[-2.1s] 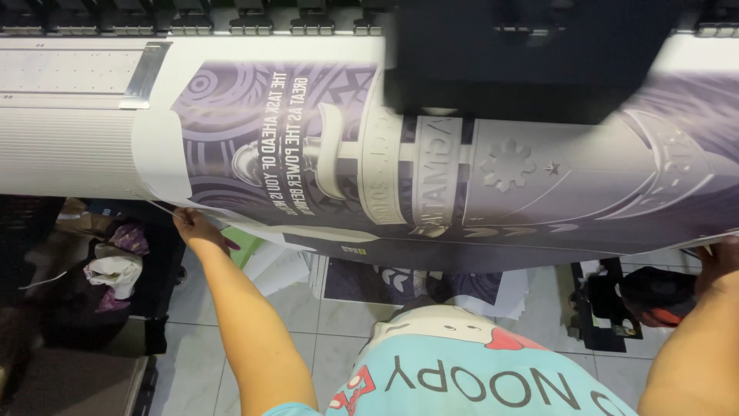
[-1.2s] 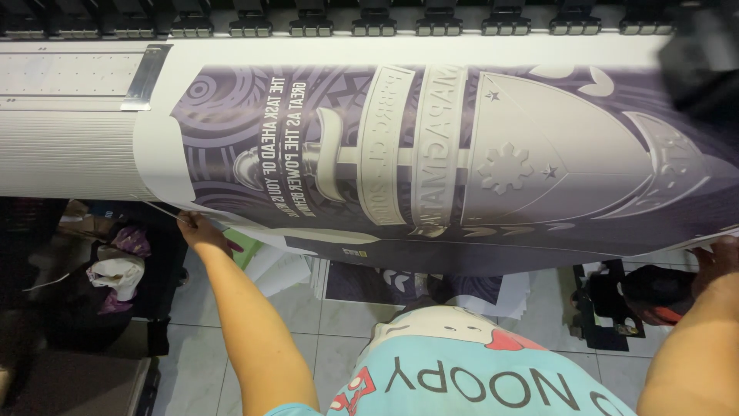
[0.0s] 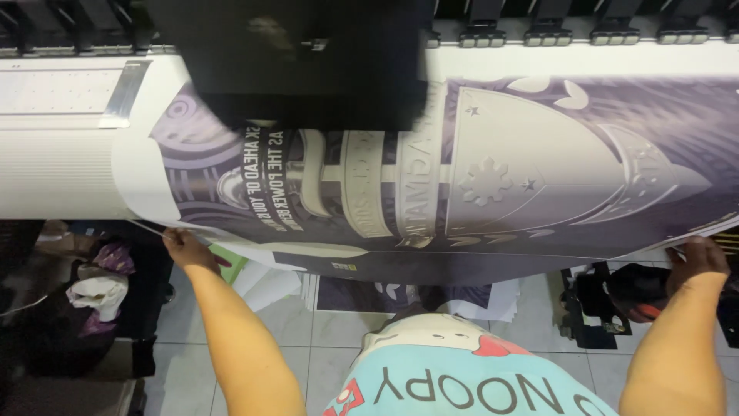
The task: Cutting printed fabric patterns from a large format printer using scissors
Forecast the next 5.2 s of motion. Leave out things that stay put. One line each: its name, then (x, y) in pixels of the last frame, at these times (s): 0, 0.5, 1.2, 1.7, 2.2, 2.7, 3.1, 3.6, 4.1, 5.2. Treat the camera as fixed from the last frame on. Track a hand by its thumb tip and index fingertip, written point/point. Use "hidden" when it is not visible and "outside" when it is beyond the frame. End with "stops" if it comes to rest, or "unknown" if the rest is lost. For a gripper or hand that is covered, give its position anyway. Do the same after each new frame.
pink-handled scissors: (171, 236) (174, 232) (175, 238) (174, 238) (179, 238) (180, 236) (182, 237) (184, 237) (185, 236) (194, 234)
purple printed pattern sheet: (421, 179) (425, 174) (419, 178) (422, 177) (422, 182) (425, 182) (426, 180) (426, 181) (425, 182) (437, 184)
left hand: (181, 232)/(176, 223) (182, 229)/(186, 224) (182, 232)/(182, 226) (179, 232)/(182, 228) (187, 231)/(188, 228) (188, 229)/(190, 224) (191, 232)/(193, 226) (191, 231)/(194, 229) (192, 232)/(193, 227) (199, 226)/(201, 223)
right hand: (695, 237)/(696, 235) (700, 234)/(699, 231) (695, 240)/(697, 240) (697, 241)/(699, 238) (684, 240)/(686, 242) (691, 241)/(692, 239) (685, 240)/(686, 240) (683, 236)/(683, 238) (679, 241)/(680, 239) (679, 235)/(677, 236)

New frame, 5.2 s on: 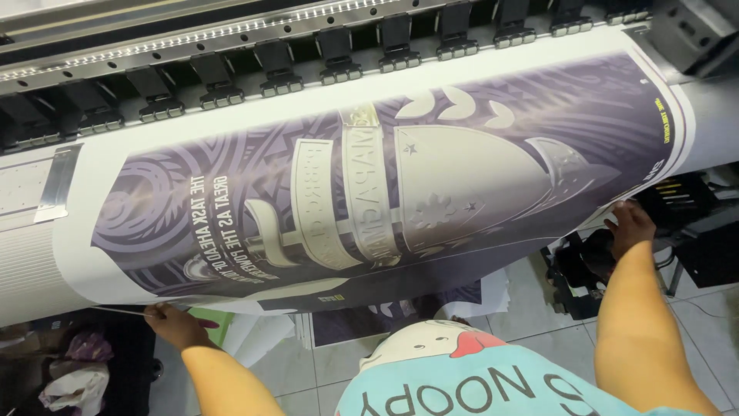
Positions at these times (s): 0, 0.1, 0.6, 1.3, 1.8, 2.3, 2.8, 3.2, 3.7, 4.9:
pink-handled scissors: (157, 314) (160, 313) (153, 311) (143, 313) (142, 313) (143, 312) (143, 311) (144, 313) (148, 314) (320, 404)
purple printed pattern sheet: (393, 206) (393, 205) (386, 207) (382, 202) (382, 200) (381, 197) (379, 197) (379, 199) (383, 198) (401, 195)
left hand: (161, 305)/(163, 300) (163, 306)/(166, 302) (147, 300)/(146, 297) (146, 300)/(153, 305) (144, 300)/(151, 305) (144, 300)/(152, 303) (144, 300)/(150, 305) (142, 301)/(149, 306) (149, 302)/(153, 303) (328, 397)/(309, 392)
right hand: (619, 203)/(618, 204) (616, 204)/(616, 205) (633, 185)/(636, 183) (632, 186)/(637, 191) (634, 184)/(636, 191) (633, 183)/(637, 188) (633, 184)/(631, 184) (631, 183)/(633, 187) (630, 186)/(632, 189) (640, 188)/(641, 193)

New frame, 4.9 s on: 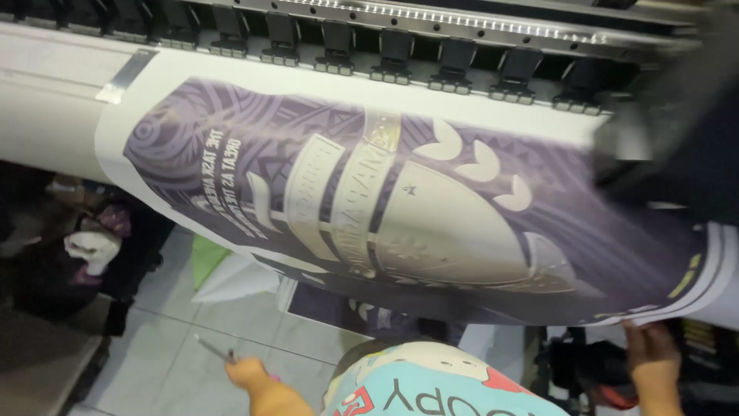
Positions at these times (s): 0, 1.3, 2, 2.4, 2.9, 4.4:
pink-handled scissors: (229, 359) outside outside outside (644, 352) (585, 374)
purple printed pattern sheet: (387, 214) (486, 283) (525, 278) (564, 309) (564, 309) (511, 319)
left hand: (238, 357)/(225, 344) outside (595, 404)/(578, 387) (624, 399)/(609, 381) (580, 385)/(559, 376) (538, 358)/(526, 369)
right hand: (626, 320)/(628, 326) (646, 345)/(646, 345) outside outside (663, 379)/(652, 348) (600, 392)/(597, 380)

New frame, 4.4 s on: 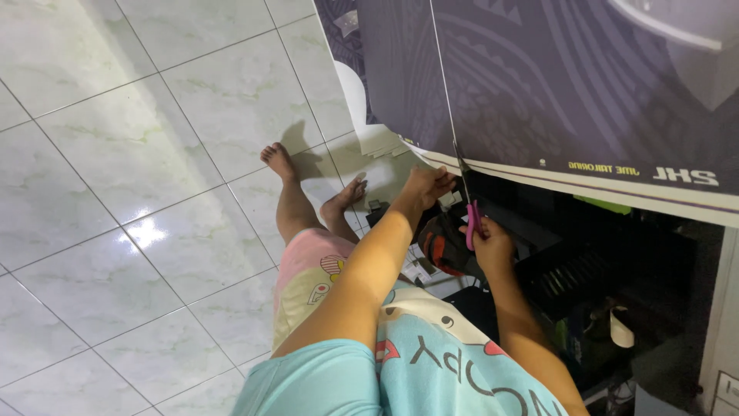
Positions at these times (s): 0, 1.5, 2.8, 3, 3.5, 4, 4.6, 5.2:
pink-handled scissors: (470, 206) (423, 118) outside outside outside outside outside outside
purple printed pattern sheet: (508, 81) (445, 38) outside outside outside outside outside outside
left hand: (445, 167)/(419, 168) (411, 172)/(389, 168) (333, 164)/(319, 153) (305, 156)/(302, 150) (261, 145)/(250, 130) (244, 146)/(235, 134) (237, 144)/(228, 131) (215, 145)/(208, 131)
right hand: (461, 225)/(470, 218) (408, 135)/(427, 134) (362, 2)/(377, 7) outside outside outside outside outside

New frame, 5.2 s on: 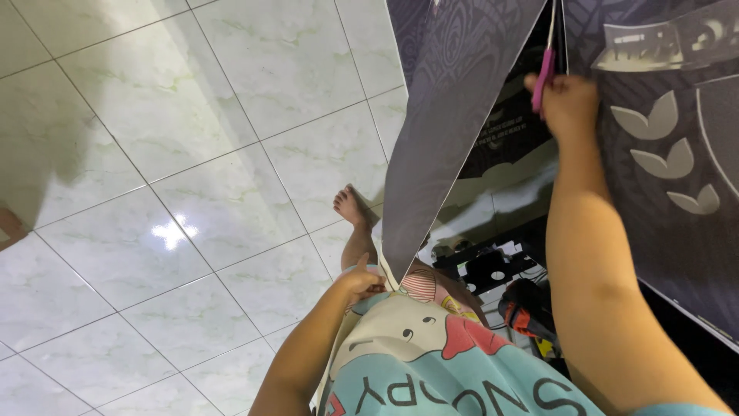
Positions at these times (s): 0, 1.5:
pink-handled scissors: (546, 64) outside
purple printed pattern sheet: (577, 64) outside
left hand: (385, 281)/(364, 254) (344, 300)/(322, 285)
right hand: (530, 77)/(543, 92) outside

